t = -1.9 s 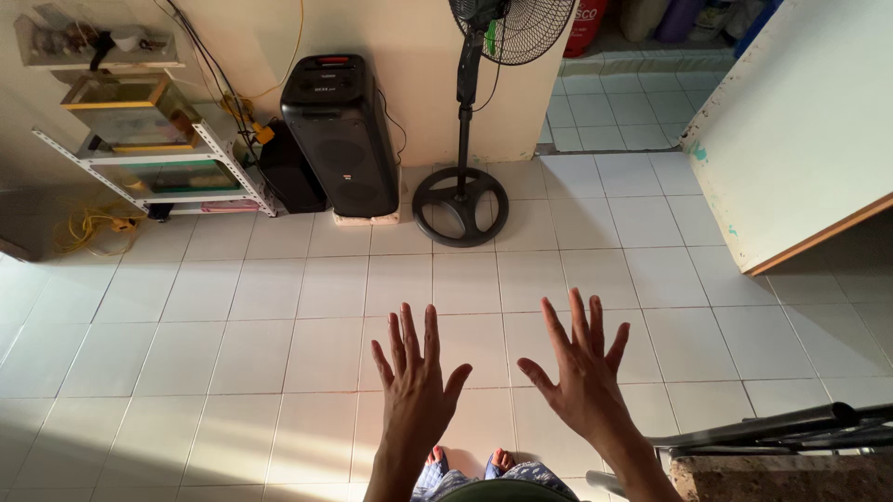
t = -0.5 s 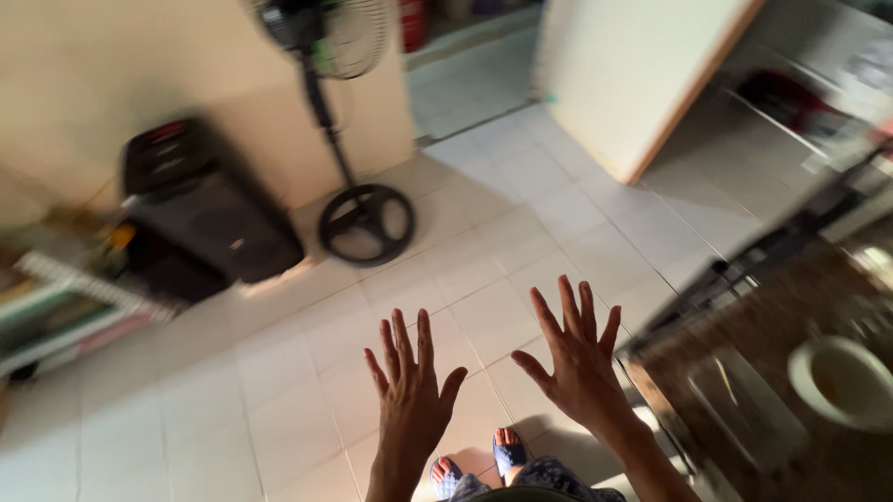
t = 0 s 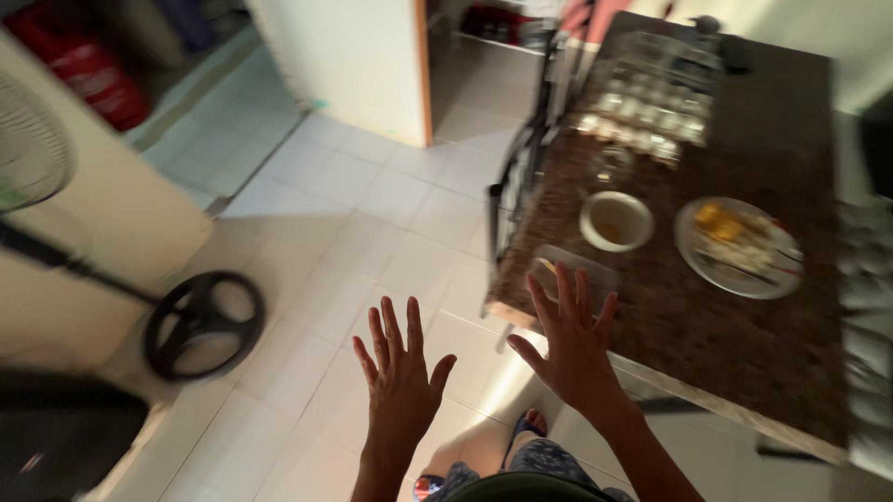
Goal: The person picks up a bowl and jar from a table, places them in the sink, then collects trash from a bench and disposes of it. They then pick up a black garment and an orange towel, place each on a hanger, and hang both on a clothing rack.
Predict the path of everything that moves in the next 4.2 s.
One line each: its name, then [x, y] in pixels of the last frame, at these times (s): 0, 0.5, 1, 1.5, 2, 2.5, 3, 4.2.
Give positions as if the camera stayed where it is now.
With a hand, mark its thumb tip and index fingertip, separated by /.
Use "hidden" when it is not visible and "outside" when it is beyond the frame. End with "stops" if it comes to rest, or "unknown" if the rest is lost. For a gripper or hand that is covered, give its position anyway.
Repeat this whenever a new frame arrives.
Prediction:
white bowl with yolk residue: [615, 222] [615, 222] [615, 222] [616, 222] [586, 186] [565, 198] [538, 213] [228, 121]
glass jar with handle: [613, 166] [613, 166] [613, 166] [613, 166] [613, 166] [609, 181] [618, 185] [302, 72]
left hand: [454, 356]/[409, 301] [593, 294]/[566, 236] [615, 271]/[594, 226] [586, 219]/[571, 205] [564, 205]/[569, 212] [545, 220]/[544, 216] [522, 236]/[517, 235] [224, 141]/[233, 146]
right hand: [508, 338]/[534, 278] [652, 296]/[689, 245] [650, 243]/[652, 247] [628, 248]/[615, 254] [647, 189]/[641, 195] [627, 189]/[626, 186] [627, 204]/[626, 217] [312, 81]/[317, 96]

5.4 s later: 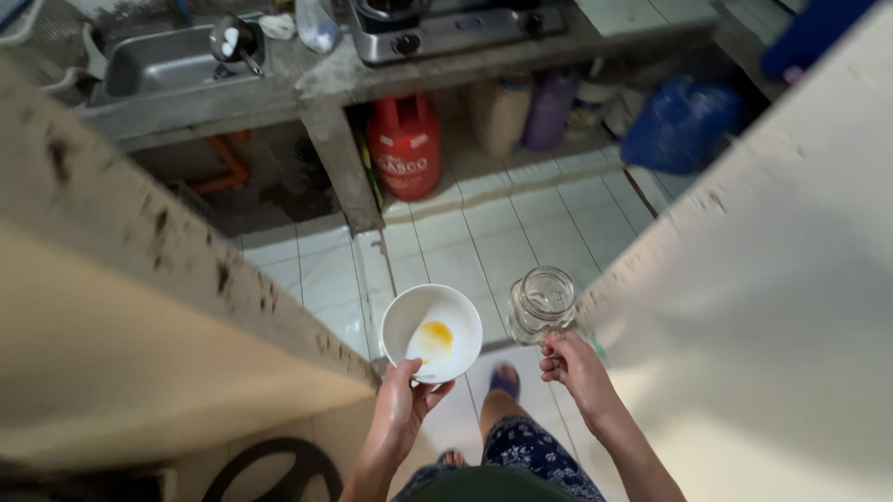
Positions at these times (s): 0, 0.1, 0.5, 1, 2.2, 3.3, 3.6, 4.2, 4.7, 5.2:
white bowl with yolk residue: [431, 333] [429, 292] [394, 178] [280, 121] [144, 67] [173, 108] [159, 76] stops
glass jar with handle: [541, 304] [532, 253] [463, 118] [325, 66] [193, 48] [193, 78] stops
translucent white plastic bag: [318, 25] [318, 25] [318, 25] [318, 25] [318, 25] [318, 25] [318, 25] [318, 25] [318, 25] [315, 4]
left hand: [414, 361]/[422, 352] [415, 317]/[418, 310] [390, 193]/[385, 199] [277, 132]/[281, 142] [132, 73]/[137, 80] [159, 104]/[170, 115] [148, 73]/[124, 62] [268, 58]/[267, 24] [325, 42]/[322, 10] outside
right hand: [556, 337]/[547, 348] [546, 283]/[539, 295] [485, 133]/[483, 148] [346, 67]/[348, 82] [209, 45]/[211, 58] [208, 77]/[211, 87] [194, 47]/[202, 39] [279, 61]/[296, 38] [334, 39]/[351, 15] outside

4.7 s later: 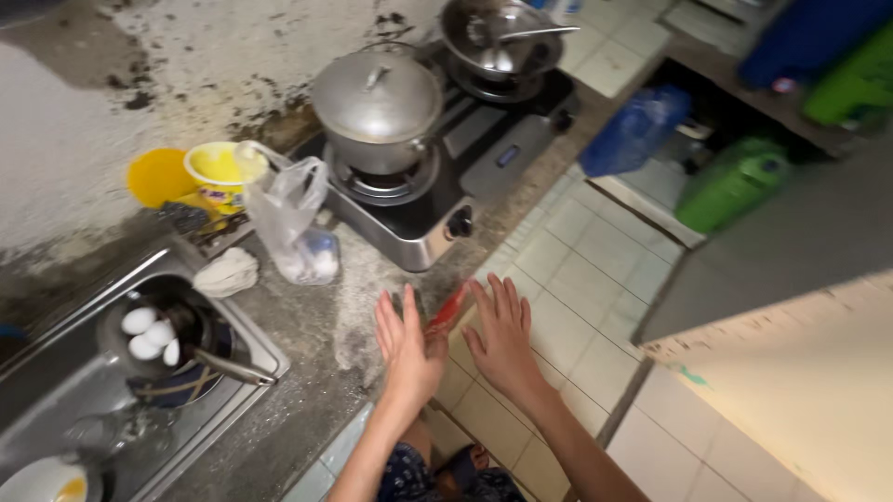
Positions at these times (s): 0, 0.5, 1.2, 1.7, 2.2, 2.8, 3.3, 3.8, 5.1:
translucent white plastic bag: [290, 220] [276, 214] [318, 197] [506, 250] [727, 290] outside outside outside outside
left hand: [443, 335]/[406, 285] [334, 211]/[282, 171] [300, 203]/[306, 199] [547, 173]/[546, 170] [751, 218]/[759, 218] outside outside outside unknown
right hand: [465, 329]/[474, 281] [409, 242]/[410, 204] [393, 194]/[383, 188] [528, 215]/[518, 210] [805, 319]/[799, 311] outside outside outside unknown

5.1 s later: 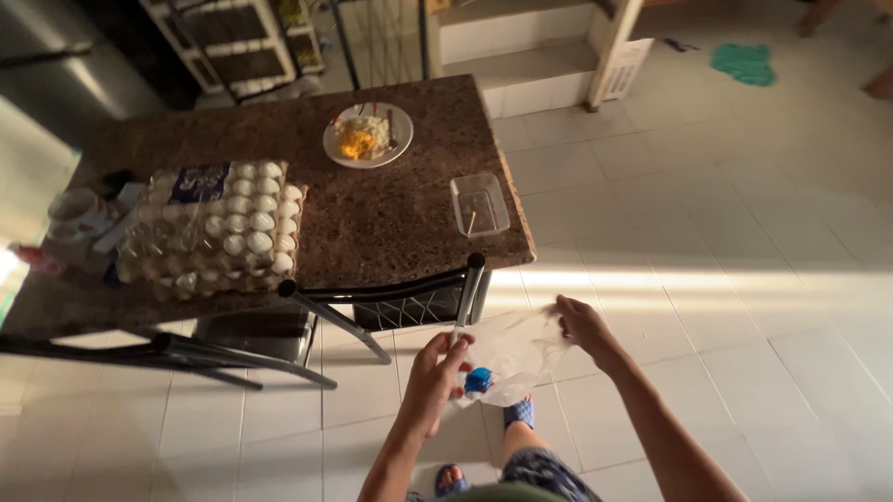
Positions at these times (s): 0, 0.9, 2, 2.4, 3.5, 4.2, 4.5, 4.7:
translucent white plastic bag: [512, 357] [546, 264] [702, 268] [773, 259] outside outside outside outside
left hand: [465, 346]/[474, 349] [501, 258]/[510, 263] [693, 249]/[692, 256] [786, 175]/[778, 186] outside outside outside outside
right hand: [560, 300]/[552, 316] [542, 208]/[534, 204] [681, 281]/[685, 282] [799, 256]/[809, 266] outside outside outside outside

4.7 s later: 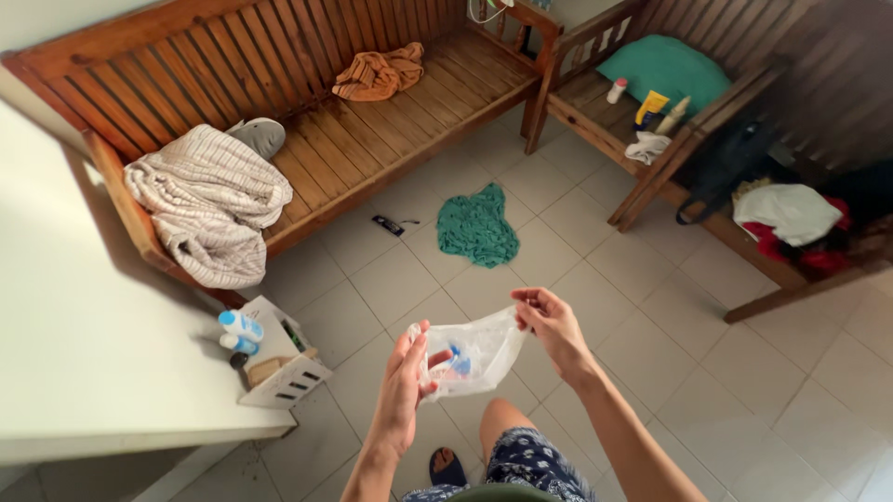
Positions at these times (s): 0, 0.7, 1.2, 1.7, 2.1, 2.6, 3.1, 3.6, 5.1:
translucent white plastic bag: [472, 354] [414, 171] [381, 180] [387, 214] [385, 210] [395, 154] [439, 93] [510, 118] outside
dark blue wrapper: [388, 224] [388, 224] [388, 224] [395, 234] [399, 235] [418, 140] [452, 86] [492, 154] outside
left hand: [419, 333]/[423, 322] [382, 148]/[386, 154] [366, 172]/[377, 178] [376, 212]/[381, 214] [375, 207]/[380, 208] [381, 148]/[386, 152] [416, 83]/[422, 84] [500, 99]/[512, 105] outside
right hand: [521, 302]/[513, 295] [433, 141]/[429, 146] [403, 203]/[405, 207] [397, 239]/[392, 236] [404, 241]/[404, 237] [432, 143]/[432, 146] [449, 91]/[451, 88] [498, 160]/[492, 150] outside

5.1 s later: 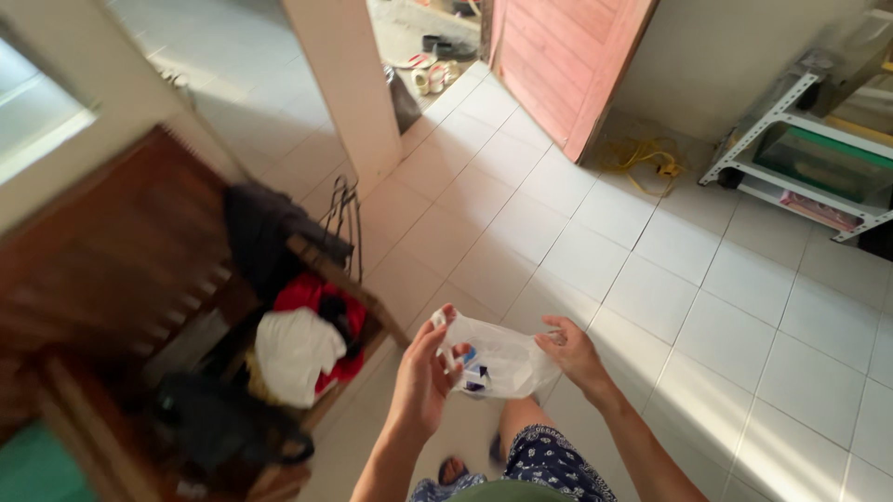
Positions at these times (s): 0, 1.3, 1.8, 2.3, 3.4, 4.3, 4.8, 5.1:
translucent white plastic bag: [497, 360] outside outside outside outside outside outside outside
dark blue wrapper: [476, 379] outside outside outside outside outside outside outside
left hand: [440, 328]/[451, 310] outside outside outside outside outside outside outside
right hand: [538, 336]/[548, 318] outside outside outside outside outside outside [141, 14]/[142, 20]

